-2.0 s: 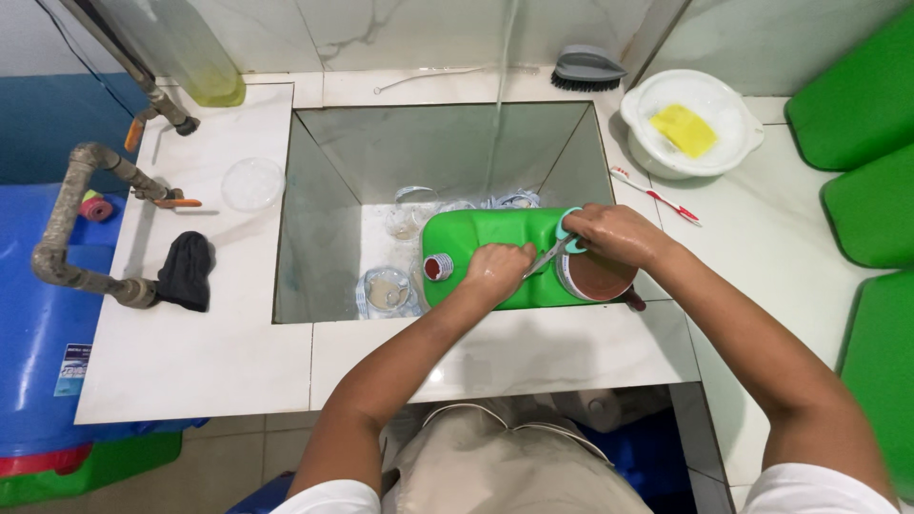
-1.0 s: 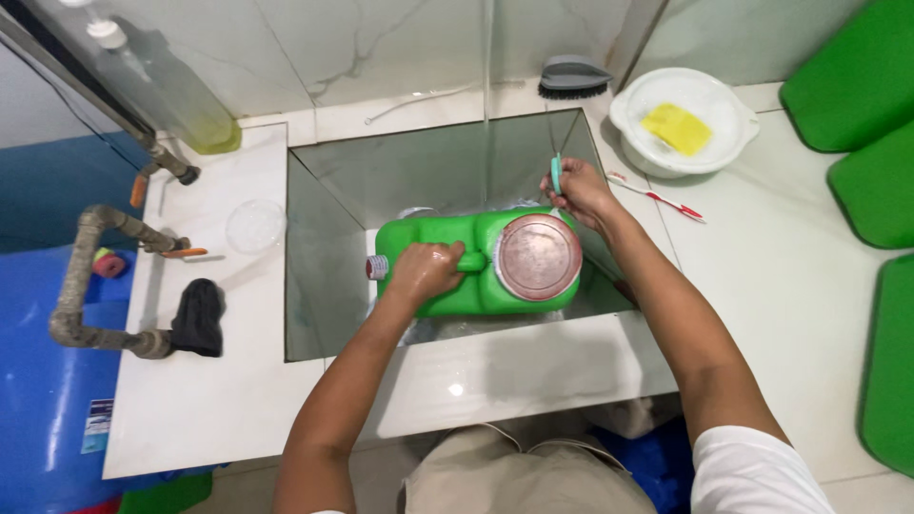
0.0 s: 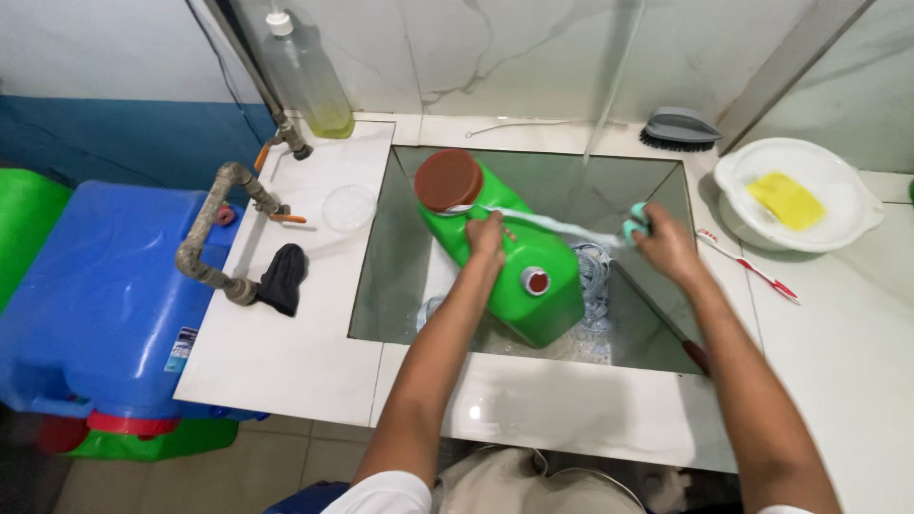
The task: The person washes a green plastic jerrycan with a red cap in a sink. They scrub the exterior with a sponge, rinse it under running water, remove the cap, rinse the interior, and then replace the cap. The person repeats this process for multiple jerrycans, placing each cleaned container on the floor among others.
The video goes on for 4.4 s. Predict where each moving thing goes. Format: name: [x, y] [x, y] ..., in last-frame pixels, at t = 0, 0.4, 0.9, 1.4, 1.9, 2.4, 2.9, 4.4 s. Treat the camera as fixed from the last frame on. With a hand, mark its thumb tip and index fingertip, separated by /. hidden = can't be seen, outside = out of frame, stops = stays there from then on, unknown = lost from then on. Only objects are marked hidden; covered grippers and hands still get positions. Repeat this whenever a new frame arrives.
green plastic jerrycan: [507, 257] [541, 257] [535, 257] [503, 261] [498, 249] [514, 248] [522, 248] [523, 247]
large red screw cap: [447, 180] [521, 163] [562, 167] [485, 185] [428, 188] [463, 169] [482, 171] [485, 175]
teal-handled scissors: [634, 226] [558, 181] [473, 161] [597, 144] [586, 213] [613, 277] [630, 280] [614, 267]
long white-blue plastic seal strip: [550, 224] [583, 147] [590, 165] [589, 200] hidden hidden hidden hidden
small white plastic spout seal: [531, 277] [565, 305] [508, 313] [528, 268] [549, 221] [564, 253] [575, 280] [573, 290]
left hand: [505, 202]/[505, 210] [565, 218]/[564, 235] [548, 242]/[543, 240] [466, 245]/[463, 241] [500, 171]/[498, 176] [527, 186]/[528, 190] [548, 206]/[547, 207] [549, 217]/[552, 216]
right hand: [628, 229]/[638, 205] [574, 197]/[584, 168] [496, 157]/[494, 144] [586, 159]/[604, 155] [576, 223]/[579, 233] [632, 264]/[608, 308] [603, 280]/[615, 264] [598, 274]/[605, 268]

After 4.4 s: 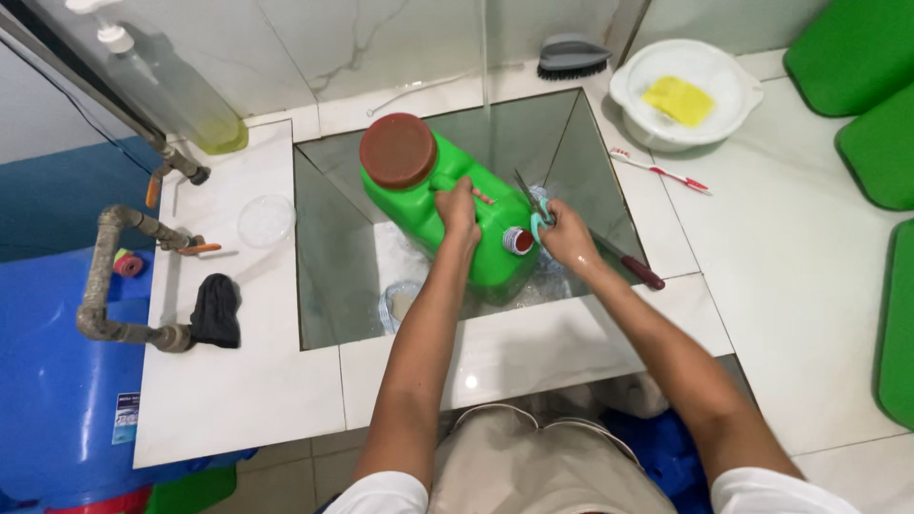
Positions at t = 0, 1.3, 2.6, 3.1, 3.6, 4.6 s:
green plastic jerrycan: [454, 211] [436, 218] [498, 209] [495, 216] [459, 228] [428, 208]
large red screw cap: [397, 150] [362, 178] [539, 142] [555, 166] [461, 156] [361, 160]
teal-handled scissors: [537, 207] [579, 196] [715, 239] stops
yellow sponge: [678, 100] [678, 100] [553, 116] [514, 114] [478, 111] [415, 230]
small white plastic spout seal: [513, 240] [564, 198] hidden hidden hidden hidden
left hand: [471, 175]/[474, 174] [434, 166]/[436, 170] [525, 189]/[500, 181] [515, 208]/[488, 207] [446, 212]/[422, 217] [389, 187]/[399, 208]
right hand: [530, 219]/[536, 211] [585, 192]/[584, 198] [546, 130]/[557, 102] [499, 162]/[505, 158] [488, 114]/[485, 103] [448, 266]/[427, 255]

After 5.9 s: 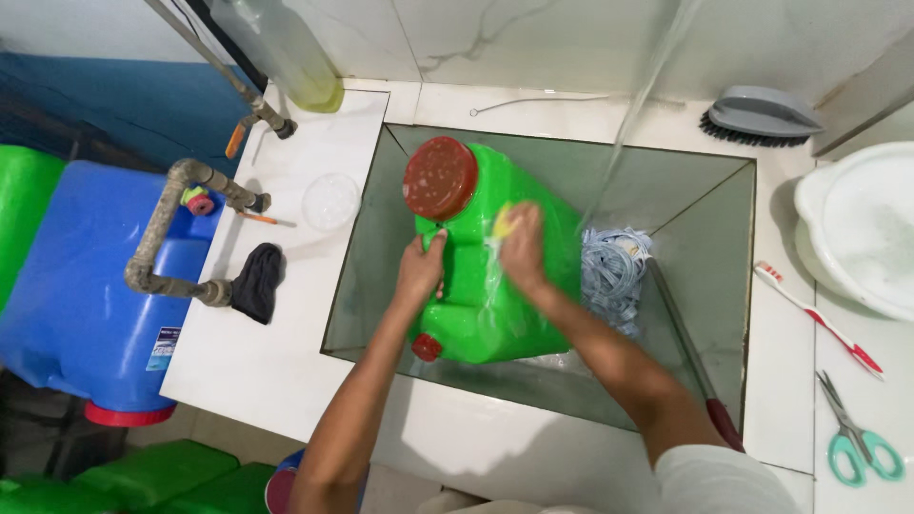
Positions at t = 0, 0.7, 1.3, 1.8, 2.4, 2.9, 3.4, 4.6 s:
green plastic jerrycan: [497, 257] [491, 263] [477, 269] [474, 274] [483, 280] [496, 278] [505, 255] [491, 267]
large red screw cap: [438, 177] [429, 185] [412, 194] [405, 202] [463, 199] [533, 231] [434, 296] [400, 307]
yellow sponge: [507, 220] [586, 251] [525, 244] [529, 216] [486, 152] [521, 173] [564, 201] [518, 227]
left hand: [439, 232]/[439, 247] [429, 238]/[427, 247] [414, 249]/[411, 265] [406, 253]/[407, 268] [431, 243]/[429, 259] [475, 250]/[466, 257] [481, 217]/[466, 178] [442, 212]/[433, 195]
right hand: [520, 221]/[516, 221] [571, 233]/[564, 243] [518, 250]/[533, 232] [529, 223]/[544, 209] [503, 165]/[506, 158] [536, 165]/[521, 178] [540, 217]/[556, 194] [520, 229]/[536, 208]

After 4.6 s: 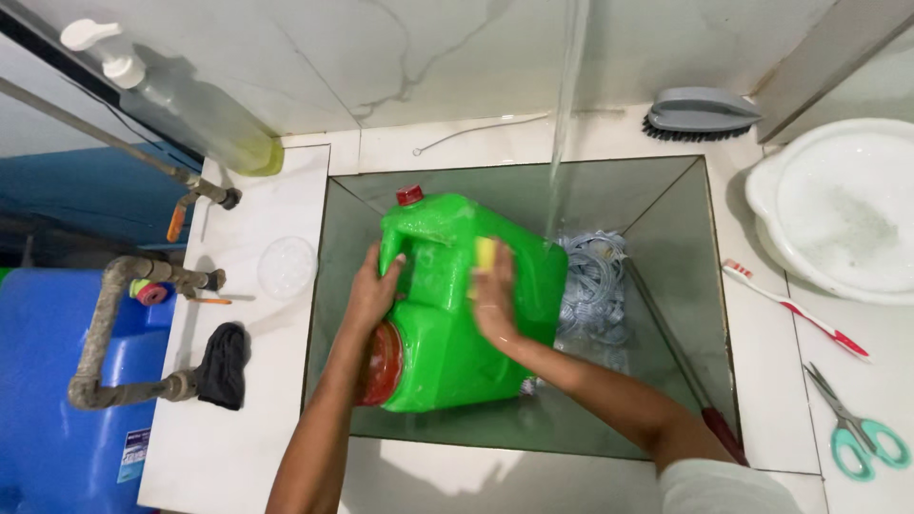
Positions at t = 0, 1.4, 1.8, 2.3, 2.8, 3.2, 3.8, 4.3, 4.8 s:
green plastic jerrycan: [464, 303] [467, 292] [489, 282] [498, 284] [496, 285] [497, 289] [499, 303] [514, 282] [510, 285]
large red screw cap: [377, 363] [402, 353] [404, 328] [439, 323] [441, 323] [470, 337] [402, 278] [521, 181] [505, 183]
yellow sponge: [486, 256] [508, 271] [460, 250] [492, 194] [497, 215] [501, 231] [498, 258] [495, 284] [530, 256]
left hand: [403, 257]/[392, 239] [408, 242]/[388, 231] [459, 229]/[437, 202] [470, 214]/[456, 200] [483, 215]/[467, 201] [482, 215]/[471, 216] [512, 264]/[499, 257] [473, 236]/[487, 242] [479, 243]/[492, 259]
right hand: [487, 258]/[500, 233] [501, 289]/[513, 264] [475, 271]/[463, 246] [506, 223]/[482, 205] [490, 249]/[486, 241] [515, 235]/[504, 223] [520, 251]/[515, 247] [499, 284]/[500, 271] [491, 273]/[487, 265]

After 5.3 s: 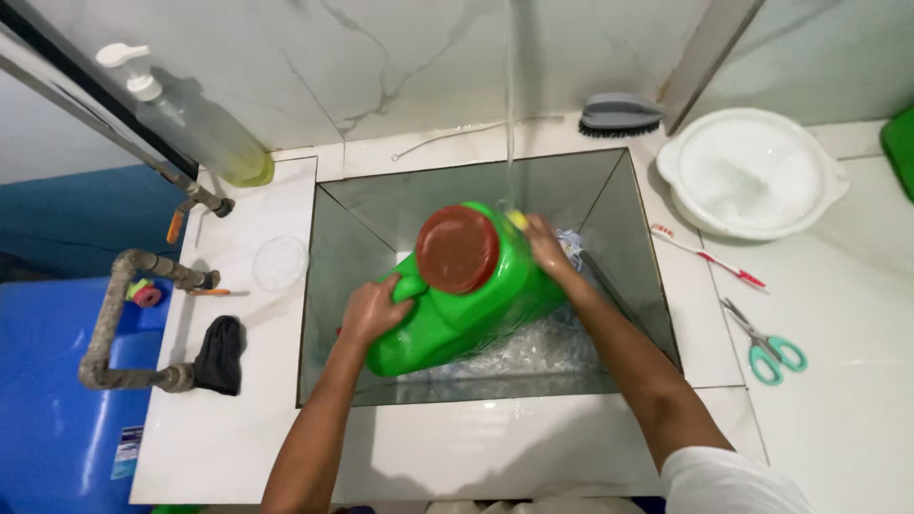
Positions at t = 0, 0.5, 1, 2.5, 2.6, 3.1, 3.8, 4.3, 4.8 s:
green plastic jerrycan: [464, 297] [445, 306] [452, 294] [519, 257] [518, 257] [506, 257] [475, 269] [500, 269] [496, 274]
large red screw cap: [457, 248] [431, 291] [431, 248] [584, 209] [587, 211] [559, 195] [503, 184] [567, 187] [569, 214]
yellow sponge: [517, 220] [525, 230] [533, 240] [741, 188] stops
left hand: [409, 303]/[398, 277] [390, 322]/[380, 305] [393, 285]/[380, 275] [551, 205]/[548, 178] [558, 204]/[554, 174] [506, 193]/[505, 181] [463, 208]/[458, 204] [512, 233]/[504, 212] [497, 250]/[492, 228]
right hand: [522, 226]/[522, 223] [520, 241]/[519, 245] [520, 232]/[520, 235] [523, 115]/[506, 130] [523, 114]/[505, 135] [514, 135]/[508, 147] [511, 117]/[499, 128] [516, 177]/[555, 141] [522, 226]/[550, 179]

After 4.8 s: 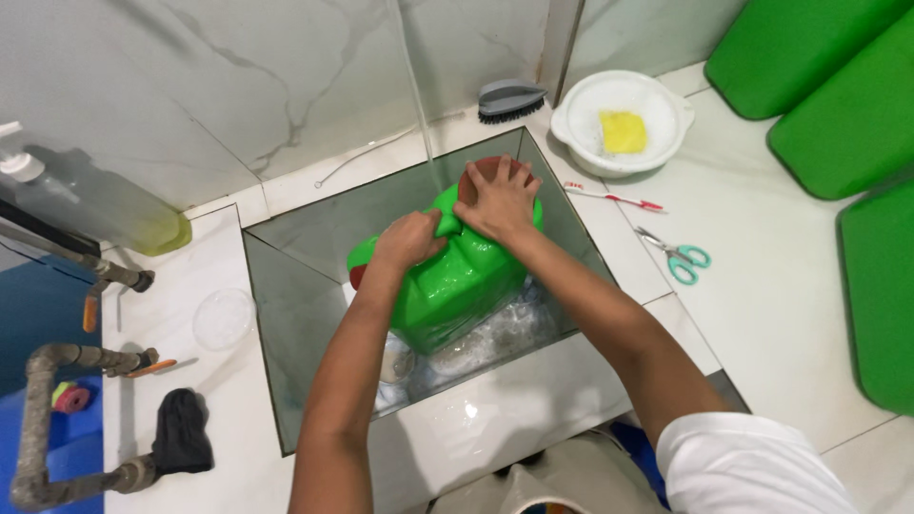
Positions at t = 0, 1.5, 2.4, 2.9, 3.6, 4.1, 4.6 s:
green plastic jerrycan: [446, 264] [451, 270] [463, 255] [438, 264] [391, 278] [320, 262] [308, 256]
large red screw cap: [496, 187] [486, 157] [389, 172] [457, 166] [664, 245] stops
left hand: [441, 242]/[430, 224] [433, 256]/[428, 244] [474, 237]/[457, 213] [427, 233]/[413, 220] [347, 293]/[327, 284] [226, 267]/[197, 310] [230, 277]/[213, 310]
right hand: [457, 213]/[469, 165] [500, 142]/[464, 125] [425, 122]/[417, 131] [474, 141]/[457, 127] [561, 192]/[557, 183] [416, 172]/[415, 181] [420, 167]/[408, 176]

